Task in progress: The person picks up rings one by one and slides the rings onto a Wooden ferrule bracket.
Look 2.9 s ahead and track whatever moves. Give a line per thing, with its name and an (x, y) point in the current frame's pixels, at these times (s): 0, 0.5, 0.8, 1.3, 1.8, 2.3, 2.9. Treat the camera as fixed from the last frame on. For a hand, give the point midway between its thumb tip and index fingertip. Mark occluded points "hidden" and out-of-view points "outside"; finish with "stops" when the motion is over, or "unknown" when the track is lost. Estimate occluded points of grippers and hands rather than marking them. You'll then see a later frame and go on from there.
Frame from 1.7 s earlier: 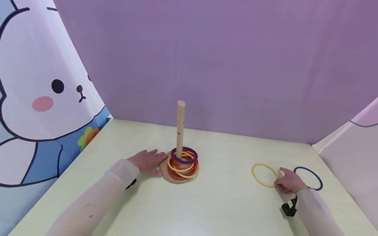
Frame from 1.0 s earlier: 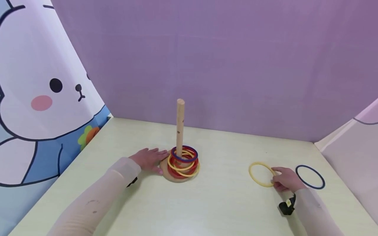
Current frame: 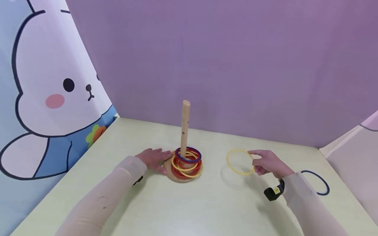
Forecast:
yellow plastic ring: (241, 162) (233, 146) (227, 136) (220, 123) (206, 109) (193, 111) (187, 120)
right hand: (249, 159) (242, 141) (238, 130) (231, 118) (218, 109) (205, 110) (199, 117)

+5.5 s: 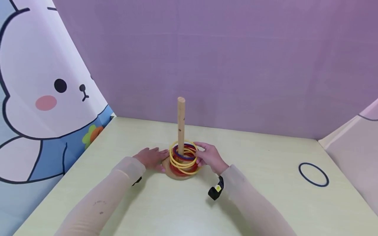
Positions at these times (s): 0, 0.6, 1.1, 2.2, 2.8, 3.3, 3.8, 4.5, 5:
yellow plastic ring: (184, 153) (183, 157) (179, 162) stops
blue plastic ring: (314, 174) (314, 174) (314, 174) (314, 174) (311, 173) (306, 173) (300, 177) (293, 182) (293, 182)
right hand: (193, 149) (193, 154) (216, 154) (303, 175) (308, 182) (305, 182) unknown

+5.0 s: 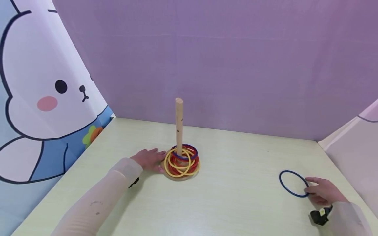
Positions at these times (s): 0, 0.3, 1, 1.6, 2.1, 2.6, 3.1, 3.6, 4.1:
blue plastic ring: (294, 184) (293, 184) (279, 179) (258, 175) (242, 173) (224, 170) (218, 161) (221, 142) (217, 120)
right hand: (305, 185) (303, 186) (290, 180) (267, 175) (250, 172) (232, 167) (226, 157) (229, 140) (228, 118)

